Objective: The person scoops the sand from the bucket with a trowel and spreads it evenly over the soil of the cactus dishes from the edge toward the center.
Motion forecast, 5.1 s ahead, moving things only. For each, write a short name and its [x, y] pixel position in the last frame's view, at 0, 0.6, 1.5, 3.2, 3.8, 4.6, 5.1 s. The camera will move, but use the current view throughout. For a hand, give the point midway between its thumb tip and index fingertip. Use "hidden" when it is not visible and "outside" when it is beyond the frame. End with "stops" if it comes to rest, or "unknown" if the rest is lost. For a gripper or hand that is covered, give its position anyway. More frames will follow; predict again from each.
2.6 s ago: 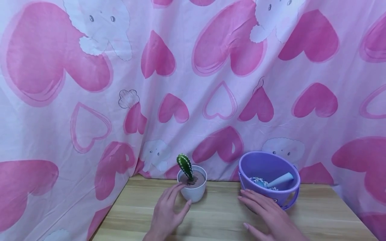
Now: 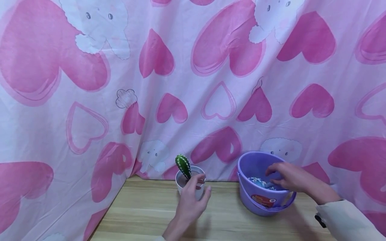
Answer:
light blue trowel: [267, 184] [268, 183] [268, 182] [266, 179] [264, 179] [262, 179] [266, 172]
left hand: [209, 182] [231, 180] [252, 182] stops
right hand: [270, 182] [271, 186] [273, 183] [272, 174] unknown

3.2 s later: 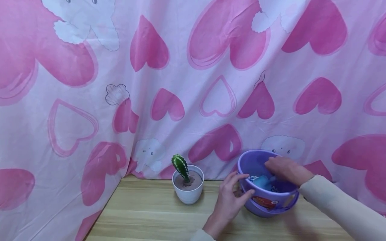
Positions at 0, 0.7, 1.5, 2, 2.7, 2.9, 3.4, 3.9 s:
light blue trowel: [268, 181] [267, 181] [265, 182] [269, 175] [276, 172] [278, 172] [277, 171] [275, 170]
left hand: [254, 184] [254, 184] [254, 184] [253, 184] [248, 183] [241, 186] [216, 206] [186, 202]

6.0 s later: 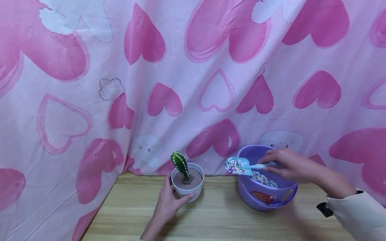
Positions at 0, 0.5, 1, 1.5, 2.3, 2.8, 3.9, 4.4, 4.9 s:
light blue trowel: [250, 167] [233, 169] [219, 174] [212, 175] [211, 173] [211, 171] [211, 169] [209, 167] [208, 164]
cactus in white pot: [188, 180] [186, 182] [184, 185] [182, 186] stops
left hand: [184, 183] [183, 184] [181, 186] [180, 187] [178, 189] [178, 188] [177, 188] stops
right hand: [263, 170] [243, 172] [229, 175] [220, 176] [223, 173] [222, 171] [220, 168] [220, 164] [218, 161]

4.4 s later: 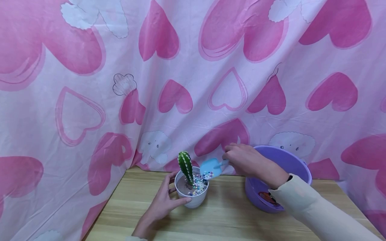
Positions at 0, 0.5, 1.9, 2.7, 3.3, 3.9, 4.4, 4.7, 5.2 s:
light blue trowel: [219, 166] [217, 163] [234, 158] [273, 158] [282, 166] [280, 171] [278, 175] [276, 175] [274, 175]
left hand: [184, 185] [183, 185] [170, 177] [199, 185] [229, 178] [254, 176] [257, 177] stops
right hand: [230, 163] [228, 160] [247, 159] [287, 161] [294, 166] [291, 169] [288, 173] [287, 173] [283, 174]

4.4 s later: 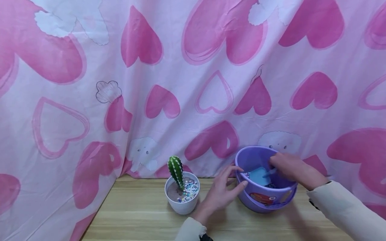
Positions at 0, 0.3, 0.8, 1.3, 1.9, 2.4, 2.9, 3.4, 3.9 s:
light blue trowel: [267, 174] [265, 174] [263, 175] [262, 176] [262, 176] [262, 178] [261, 180] [263, 174] [269, 169]

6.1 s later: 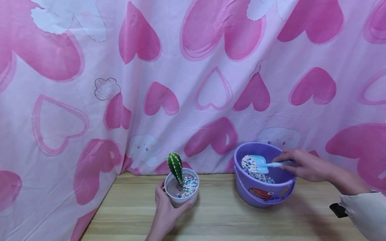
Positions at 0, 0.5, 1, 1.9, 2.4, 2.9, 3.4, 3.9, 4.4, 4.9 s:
light blue trowel: [266, 165] [265, 166] [260, 164] [233, 170] [227, 172] [217, 173] [215, 172] stops
right hand: [278, 167] [277, 169] [272, 167] [244, 173] [236, 173] [227, 173] [223, 173] [220, 171] stops

